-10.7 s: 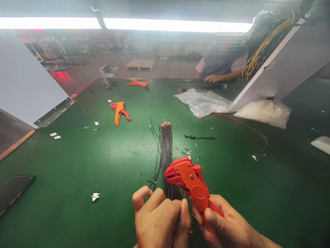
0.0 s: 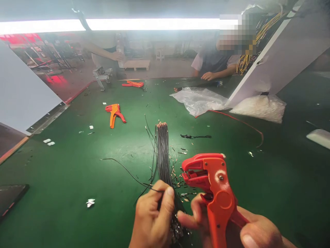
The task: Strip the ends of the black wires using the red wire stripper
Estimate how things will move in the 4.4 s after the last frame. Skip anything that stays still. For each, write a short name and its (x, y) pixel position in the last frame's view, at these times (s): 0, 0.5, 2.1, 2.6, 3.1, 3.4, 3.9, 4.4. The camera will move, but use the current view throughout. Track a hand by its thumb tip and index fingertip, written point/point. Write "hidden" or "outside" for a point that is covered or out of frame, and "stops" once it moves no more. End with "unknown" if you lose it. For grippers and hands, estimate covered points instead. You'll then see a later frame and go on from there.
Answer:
red and orange wire stripper: (222, 198) (222, 194) hidden (288, 216) (203, 184) (200, 186) (194, 198) (193, 198)
single black wire: (135, 178) (143, 211) (129, 228) (127, 226) (125, 223) (118, 226) (112, 225) (117, 222)
left hand: (166, 185)/(170, 205) (167, 194)/(176, 199) (164, 207)/(172, 233) unknown
right hand: outside/(196, 213) (238, 242)/(182, 186) unknown

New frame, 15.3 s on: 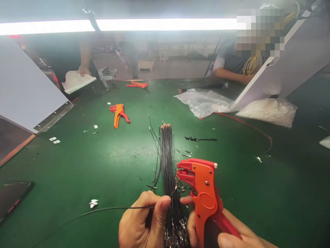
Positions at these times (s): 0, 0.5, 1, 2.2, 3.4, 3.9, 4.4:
red and orange wire stripper: (206, 198) (204, 208) (204, 214) (202, 216) (207, 203) (224, 194) (221, 208)
single black wire: (122, 190) (113, 206) (115, 212) outside hidden (136, 184) (148, 175)
right hand: (220, 246)/(180, 204) outside/(181, 223) outside/(186, 244) outside/(179, 238) outside (238, 247)/(192, 196) outside/(183, 219)

